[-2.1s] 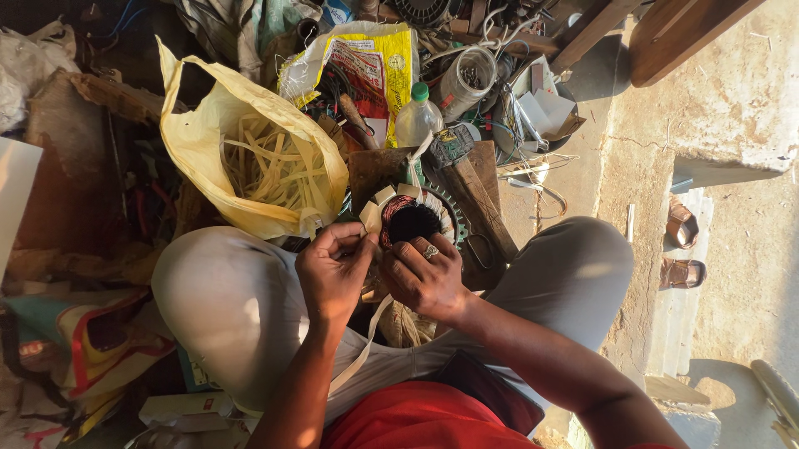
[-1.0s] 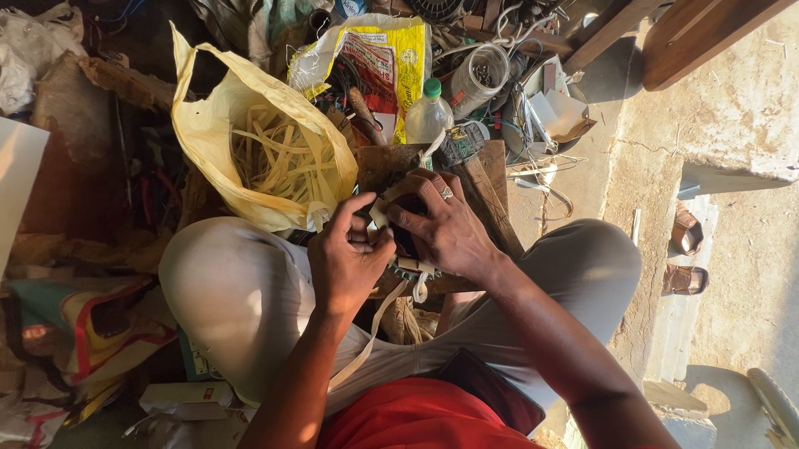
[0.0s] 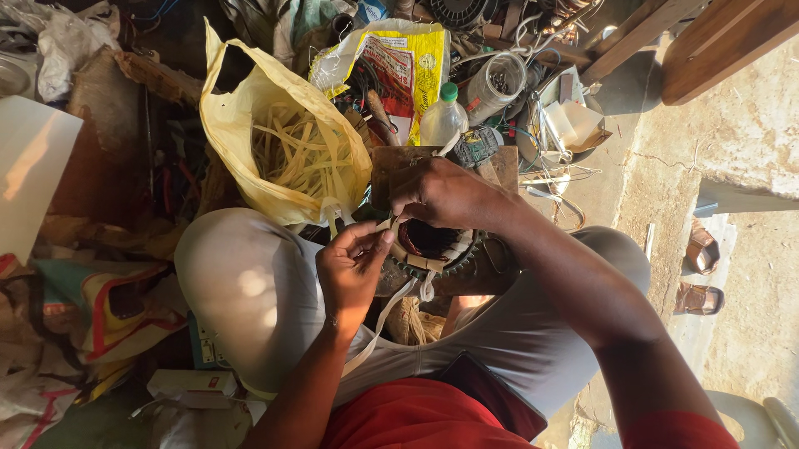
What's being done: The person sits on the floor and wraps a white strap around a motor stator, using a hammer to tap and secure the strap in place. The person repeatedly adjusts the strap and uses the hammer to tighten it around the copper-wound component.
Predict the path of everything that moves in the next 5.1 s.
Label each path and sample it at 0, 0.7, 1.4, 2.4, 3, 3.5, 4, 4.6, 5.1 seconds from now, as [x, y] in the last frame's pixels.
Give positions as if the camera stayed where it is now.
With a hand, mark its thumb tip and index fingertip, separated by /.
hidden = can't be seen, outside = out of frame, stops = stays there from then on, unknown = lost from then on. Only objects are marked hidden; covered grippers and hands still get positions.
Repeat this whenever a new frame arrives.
left hand: [390, 236]/[381, 226] [389, 229]/[387, 219] [390, 225]/[388, 220] [426, 275]/[383, 234] [412, 284]/[373, 234] [412, 232]/[373, 199] [401, 227]/[373, 193] [403, 242]/[394, 235] [397, 230]/[387, 232]
right hand: [402, 221]/[398, 217] [402, 220]/[394, 216] [408, 216]/[396, 213] [410, 220]/[391, 210] [406, 224]/[395, 218] [408, 220]/[401, 218] [405, 209]/[388, 196] [396, 194]/[392, 183] [410, 211]/[382, 209]

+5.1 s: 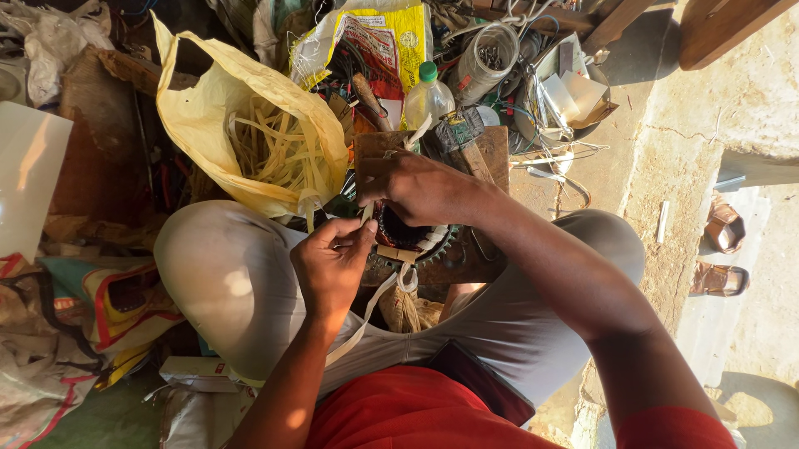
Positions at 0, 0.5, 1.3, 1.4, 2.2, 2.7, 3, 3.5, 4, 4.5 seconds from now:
copper-wound motor stator: [409, 224] [412, 231] [411, 211] [413, 210] [413, 207] [410, 208] [409, 211] stops
left hand: [373, 225]/[365, 227] [381, 230]/[370, 225] [382, 212]/[359, 228] [383, 208]/[357, 224] [379, 204]/[374, 192] [379, 204]/[373, 199] [379, 208]/[367, 213] [375, 204]/[368, 202] [375, 203]/[364, 208] [378, 209]/[367, 214]
right hand: [388, 205]/[358, 203] [372, 218]/[362, 212] [390, 253]/[388, 240] [391, 252]/[388, 239] [374, 244]/[379, 235] [372, 241]/[381, 237] [376, 250]/[378, 243] [363, 260]/[384, 225] [369, 233]/[377, 217] [368, 241]/[370, 220]

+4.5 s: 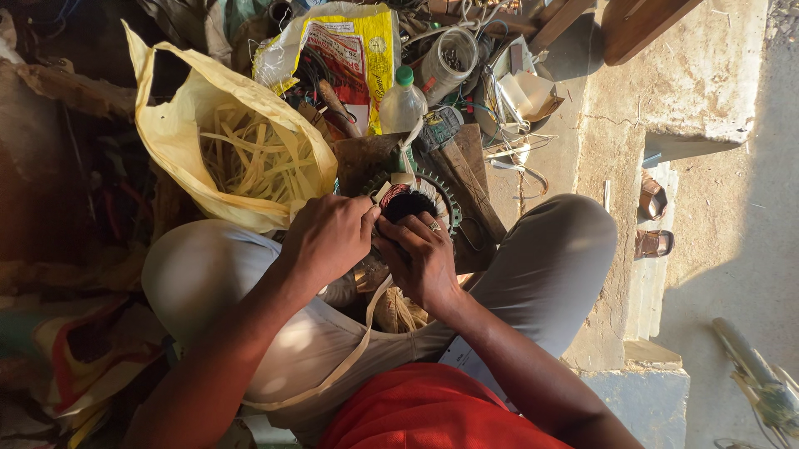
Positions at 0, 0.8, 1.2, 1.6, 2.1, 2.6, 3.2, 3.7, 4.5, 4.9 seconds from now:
white cloth strap: [365, 339] [365, 339] [365, 339] [365, 339] [365, 339] [425, 273] [428, 291] [546, 258] [515, 271] [523, 252]
copper-wound motor stator: [411, 207] [416, 218] [416, 218] [404, 234] [416, 220] [416, 224] stops
left hand: [379, 211]/[367, 217] [375, 214]/[372, 200] [385, 212]/[381, 185] [379, 215]/[373, 198] [385, 230]/[384, 208] [404, 259]/[420, 246] [421, 295]/[437, 273] [414, 288]/[414, 291] [425, 301]/[410, 316] [426, 309]/[414, 315]
right hand: [378, 243]/[379, 221] [384, 261]/[383, 220] [378, 270]/[380, 229] [380, 265]/[381, 187] [449, 233]/[485, 198] [432, 306]/[429, 314] [431, 325]/[433, 341] [719, 253]/[727, 247] [654, 254]/[646, 242] [793, 207]/[794, 196]

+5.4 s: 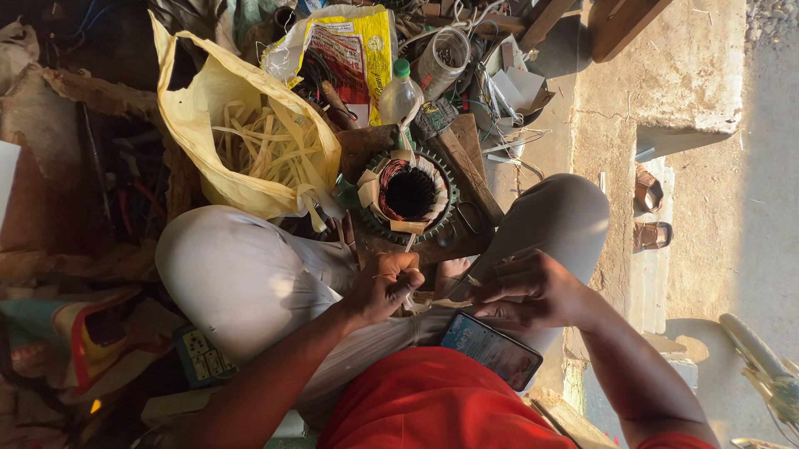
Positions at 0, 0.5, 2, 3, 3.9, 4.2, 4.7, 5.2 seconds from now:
white cloth strap: [437, 299] [428, 268] [403, 232] [398, 233] [423, 243] [428, 240] [434, 241] [473, 257]
copper-wound motor stator: [409, 193] [409, 193] [393, 186] [385, 181] [396, 193] [394, 194] [398, 192] [401, 192]
left hand: [419, 277]/[396, 288] [431, 275]/[415, 286] [446, 301]/[417, 308] [442, 300]/[418, 308] [478, 277]/[454, 280] [486, 259]/[464, 269] [488, 267]/[464, 272] [484, 275]/[472, 271]
right hand: [483, 317]/[477, 305] [446, 285]/[445, 266] [432, 193]/[421, 184] [421, 209]/[404, 198] [415, 189]/[408, 195] [409, 192]/[402, 194] [418, 204]/[401, 204] [409, 209]/[404, 203]

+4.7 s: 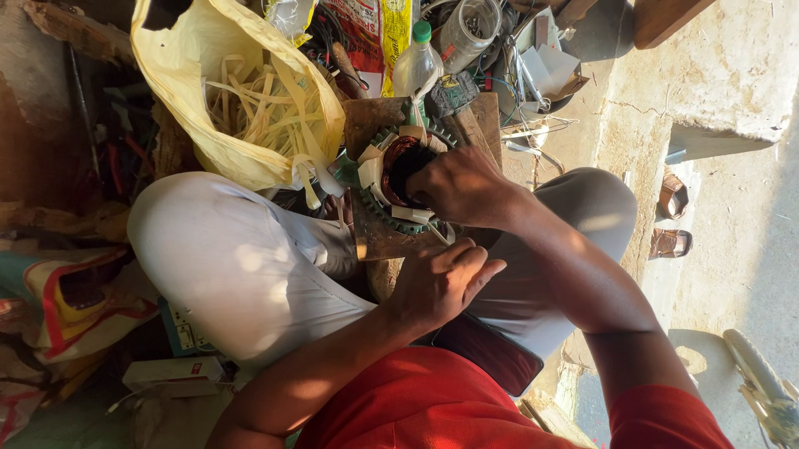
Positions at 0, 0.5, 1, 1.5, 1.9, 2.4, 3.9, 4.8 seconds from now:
white cloth strap: [443, 233] [483, 255] [470, 207] [435, 167] [428, 192] [495, 207] [438, 200] [428, 208]
copper-wound motor stator: [407, 175] [410, 175] [436, 205] [434, 202] [432, 199] [430, 208] [418, 220] [413, 202]
left hand: [499, 266]/[472, 269] [495, 276]/[481, 271] [473, 182]/[460, 184] [452, 129]/[442, 147] [434, 157]/[434, 161] [451, 218]/[437, 213] [418, 238]/[427, 189] [415, 238]/[400, 240]
right hand: [427, 190]/[409, 188] [417, 195]/[412, 188] [431, 203]/[419, 169] [436, 231]/[439, 212] [437, 230]/[446, 218] [418, 337]/[422, 331] [434, 223]/[438, 217] [430, 203]/[439, 200]

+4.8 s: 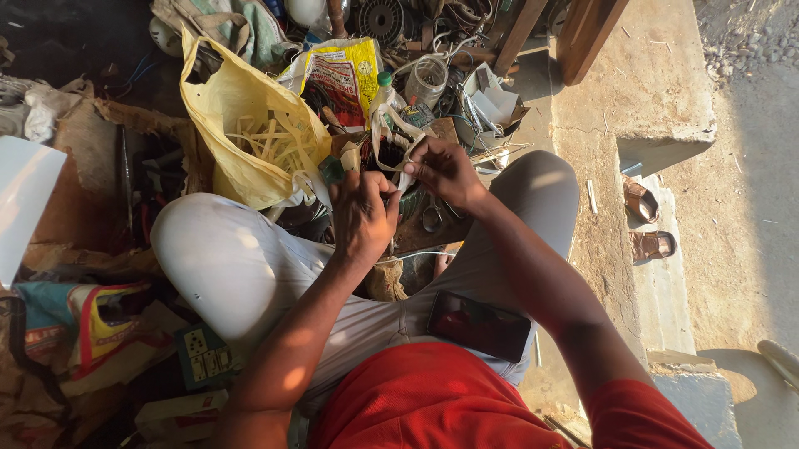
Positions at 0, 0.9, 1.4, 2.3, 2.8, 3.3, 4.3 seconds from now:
white cloth strap: [406, 168] [401, 143] [400, 211] [415, 207] [469, 334] [466, 338] [464, 270]
copper-wound motor stator: [392, 160] [402, 172] [403, 167] [399, 162] [400, 167] [389, 166] [394, 156]
wooden-handled hammer: [428, 130] [428, 130] [428, 130] [428, 130] [428, 130] [428, 130] [446, 132]
left hand: [400, 193]/[385, 186] [387, 171]/[381, 177] [401, 196]/[392, 189] [397, 194]/[399, 170] [396, 198]/[403, 175] [396, 236]/[406, 215] [431, 208]/[424, 209]
right hand: [409, 170]/[416, 168] [405, 148]/[409, 136] [399, 230]/[394, 243] [418, 220]/[416, 234] [400, 236]/[417, 250] [408, 261]/[400, 251] [437, 133]/[450, 135]

